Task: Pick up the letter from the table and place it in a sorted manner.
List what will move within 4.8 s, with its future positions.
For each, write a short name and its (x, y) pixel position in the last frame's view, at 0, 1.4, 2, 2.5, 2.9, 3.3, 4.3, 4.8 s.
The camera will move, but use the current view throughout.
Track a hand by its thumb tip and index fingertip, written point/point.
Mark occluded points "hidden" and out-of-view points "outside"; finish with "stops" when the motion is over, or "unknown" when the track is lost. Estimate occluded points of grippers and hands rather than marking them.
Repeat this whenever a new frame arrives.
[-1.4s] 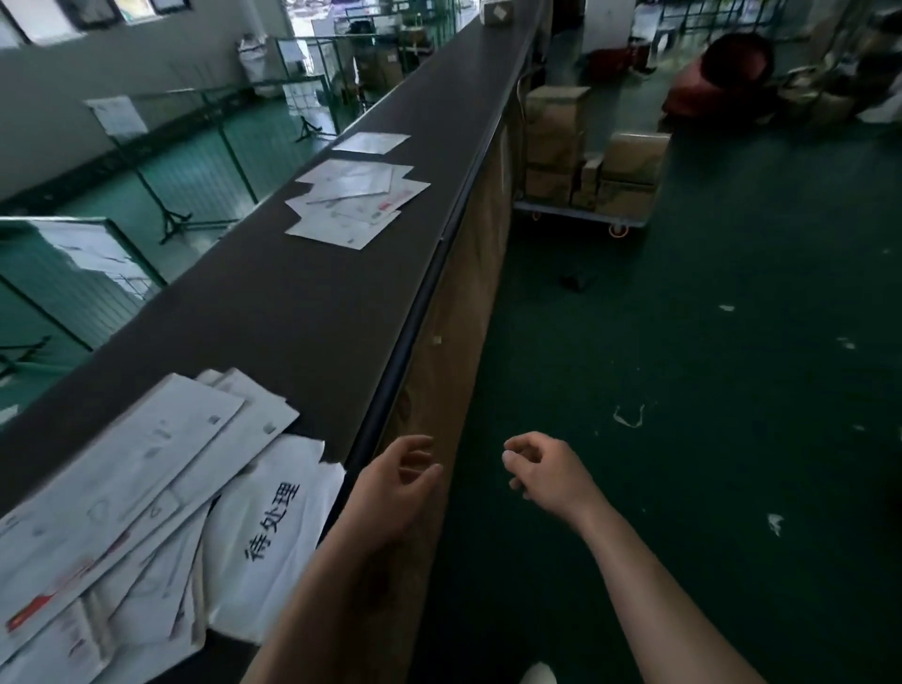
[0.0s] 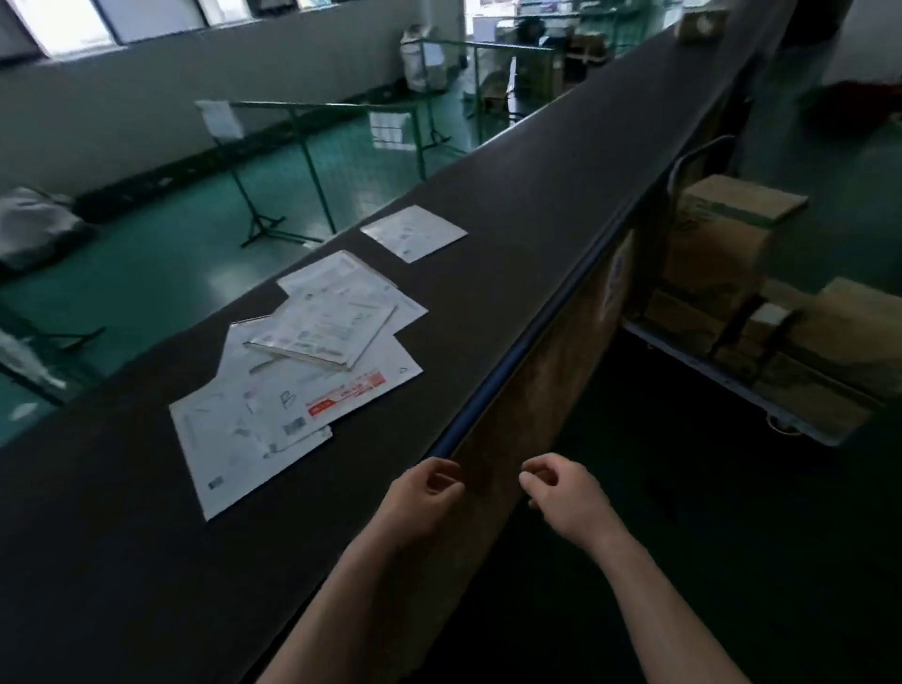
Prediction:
white envelope marked A: (324, 329) (324, 329) (388, 359) (408, 380) (410, 389) (365, 434) (390, 431) (387, 425)
blue-printed envelope marked C: (383, 303) (383, 303) (383, 303) (383, 303) (383, 303) (383, 303) (405, 335) (379, 262)
red-striped envelope marked B: (335, 391) (366, 457) (356, 499) stops
left hand: (462, 488)/(464, 471) (412, 396)/(385, 417) (425, 365)/(400, 388) (416, 366)/(406, 394) (404, 381)/(404, 387) (338, 443)/(336, 442) (372, 437)/(374, 434) (373, 424)/(372, 423)
right hand: (521, 474)/(519, 469) (402, 332)/(388, 322) (436, 324)/(435, 310) (451, 334)/(436, 314) (445, 341)/(436, 335) (389, 346)/(396, 336) (437, 330)/(456, 307) (423, 268)/(422, 268)

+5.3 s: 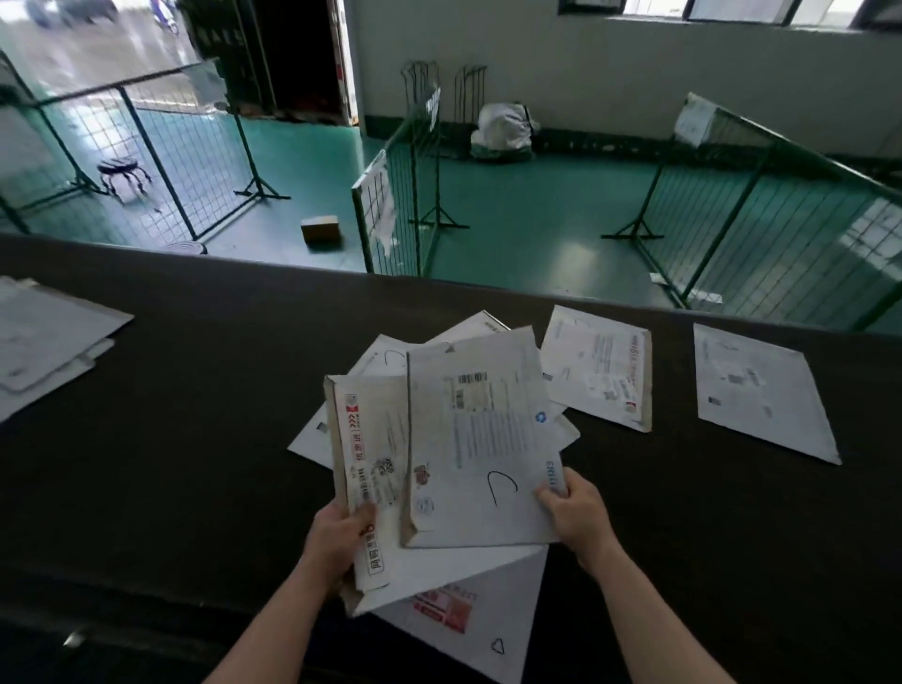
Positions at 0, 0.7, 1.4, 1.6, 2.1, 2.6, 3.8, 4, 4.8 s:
white envelope marked A: (388, 487) (126, 628) outside hidden outside outside outside outside outside
blue-printed envelope marked C: (482, 440) (252, 507) outside outside outside outside outside outside outside
left hand: (372, 510)/(375, 499) (168, 622)/(171, 609) outside outside outside outside outside outside outside
right hand: (539, 486)/(534, 482) (335, 539)/(323, 522) outside outside outside outside outside outside outside

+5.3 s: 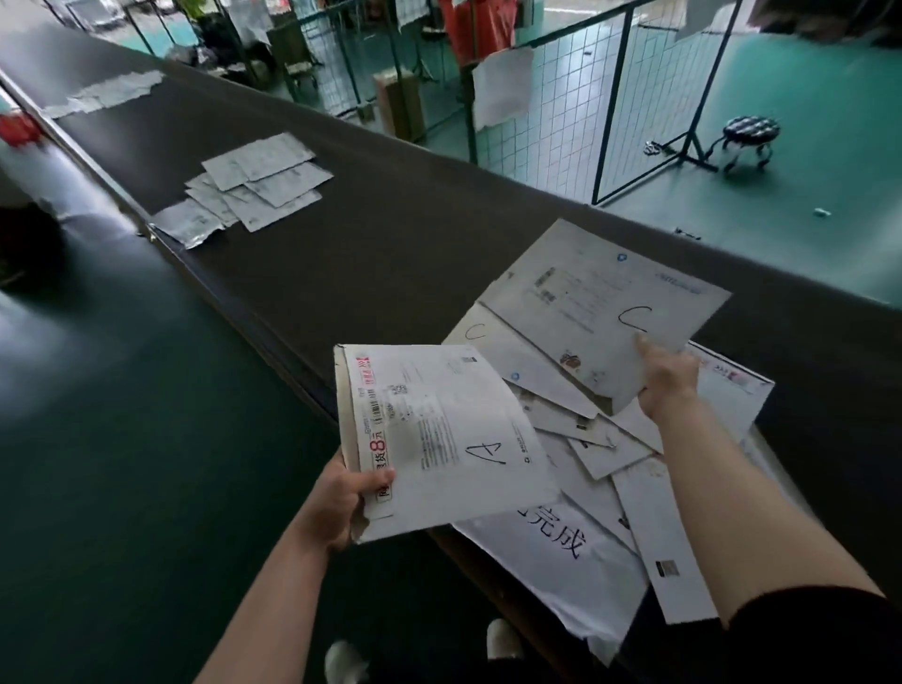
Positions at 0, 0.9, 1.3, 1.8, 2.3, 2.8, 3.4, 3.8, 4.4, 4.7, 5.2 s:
white envelope marked A: (440, 437) (169, 364) (84, 316) outside outside outside outside outside (13, 76) (54, 69) (63, 52)
blue-printed envelope marked C: (603, 307) (517, 324) stops
left hand: (396, 477)/(396, 440) (111, 417)/(116, 408) (59, 381)/(63, 367) outside outside outside outside outside outside (27, 83)/(29, 82) (44, 80)/(48, 79)
right hand: (629, 336)/(644, 339) (203, 305)/(204, 293) (137, 287)/(143, 278) (62, 224)/(69, 228) outside (22, 155)/(22, 159) outside (2, 112)/(3, 116) (43, 83)/(40, 86) (64, 77)/(64, 80) (61, 71)/(67, 73)

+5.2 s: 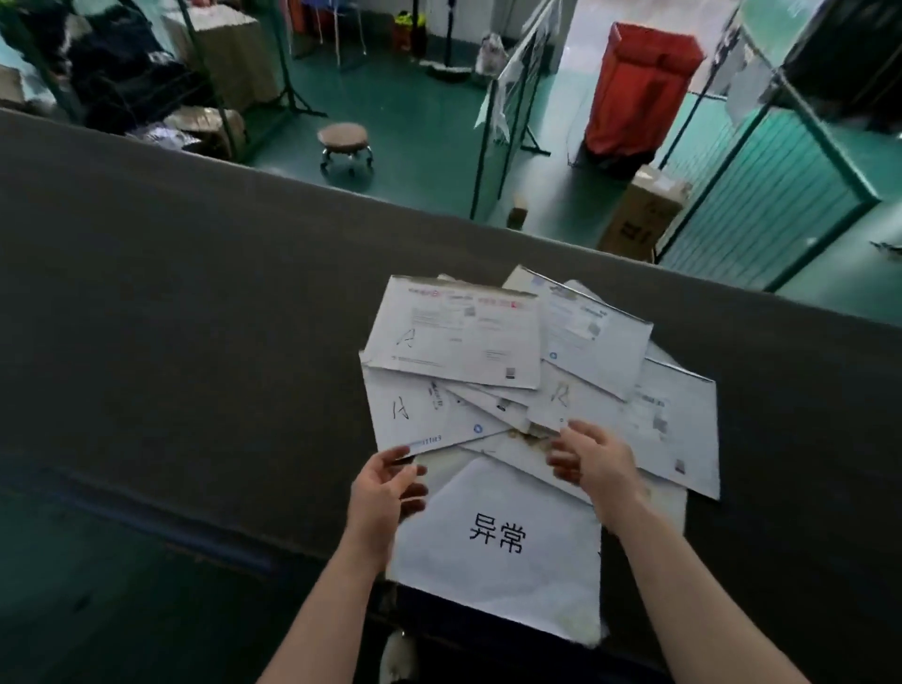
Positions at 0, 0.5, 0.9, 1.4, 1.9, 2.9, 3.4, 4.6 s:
left hand: (410, 470)/(412, 454) outside outside outside outside unknown
right hand: (563, 433)/(566, 427) outside outside outside outside unknown

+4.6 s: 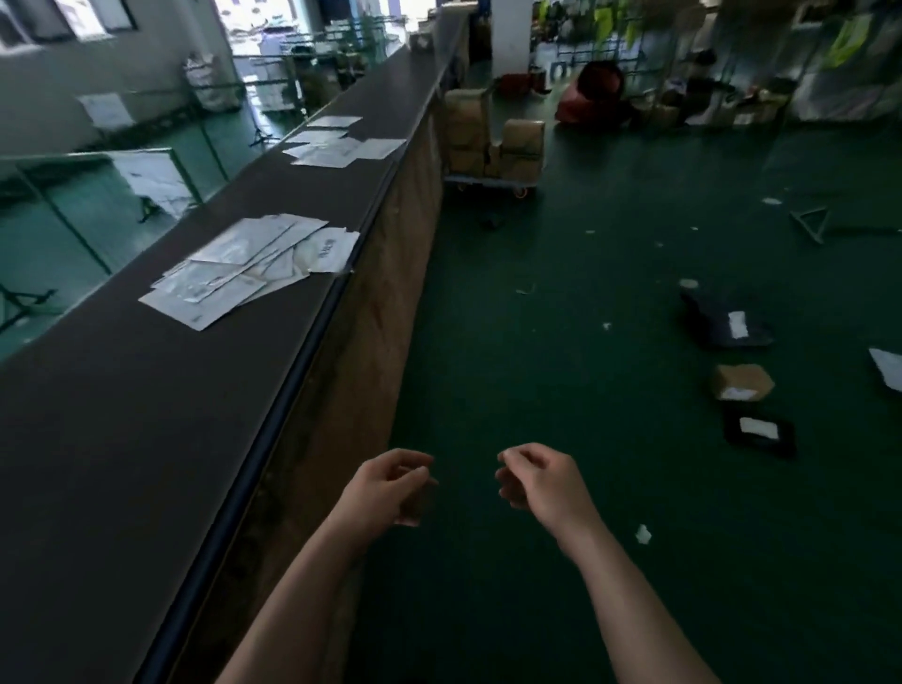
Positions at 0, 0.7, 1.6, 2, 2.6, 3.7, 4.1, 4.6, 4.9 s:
red-striped envelope marked B: (378, 148) (378, 148) (378, 148) (378, 148) (378, 148) (382, 124) (371, 140) (373, 164) (372, 164)
left hand: (424, 470)/(433, 465) (408, 242)/(412, 241) (425, 144)/(424, 143) (439, 120)/(438, 118) (407, 128)/(401, 131) (399, 121)/(392, 128) (388, 125)/(385, 130) (380, 152)/(376, 153) (375, 153)/(371, 155)
right hand: (508, 456)/(498, 468) (452, 242)/(449, 247) (451, 144)/(448, 144) (462, 120)/(460, 121) (422, 124)/(421, 126) (403, 105)/(402, 104) (392, 121)/(388, 121) (352, 144)/(356, 148) (351, 151)/(356, 151)

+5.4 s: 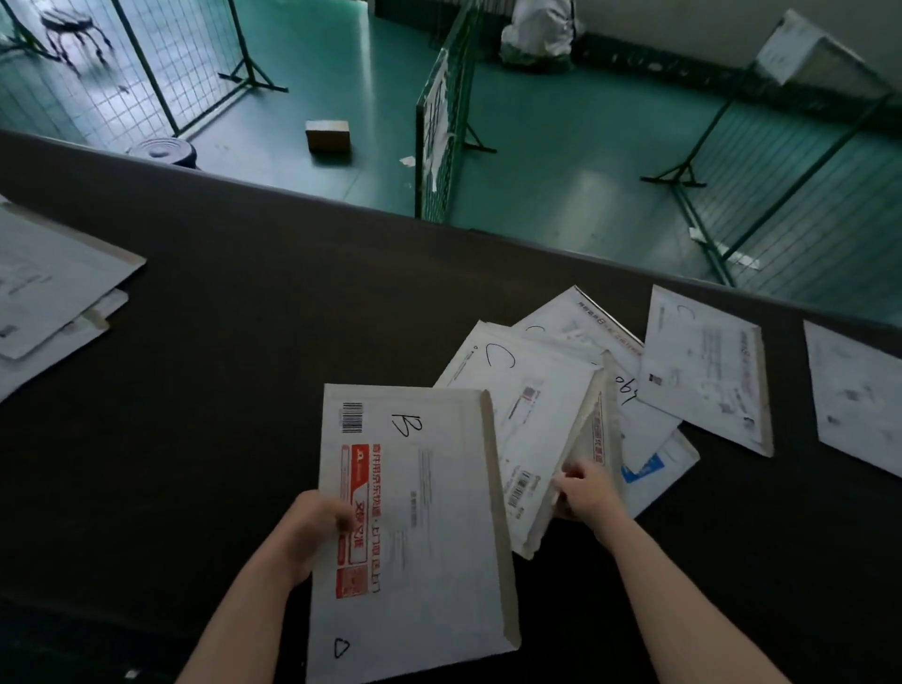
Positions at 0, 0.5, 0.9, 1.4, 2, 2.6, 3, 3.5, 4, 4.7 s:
red-striped envelope marked B: (413, 529) (508, 559) (597, 566) (579, 602) (467, 618) (455, 611) outside outside outside outside
white envelope marked C: (524, 423) (616, 517) (610, 403) (647, 550) (441, 455) (446, 454) (445, 555) hidden hidden hidden
signed envelope marked C: (595, 416) (595, 416) (595, 416) (595, 416) (554, 424) (610, 386) (604, 627) outside outside outside
left hand: (354, 532)/(366, 506) (472, 530)/(472, 519) (577, 552)/(554, 537) (560, 605)/(556, 584) (415, 631)/(420, 625) (405, 622)/(402, 613) outside outside outside outside
right hand: (551, 482)/(553, 477) (639, 558)/(623, 505) (706, 529)/(696, 508) (662, 480)/(654, 476) (578, 476)/(608, 465) (658, 459)/(666, 470) (687, 677)/(672, 621) outside outside outside

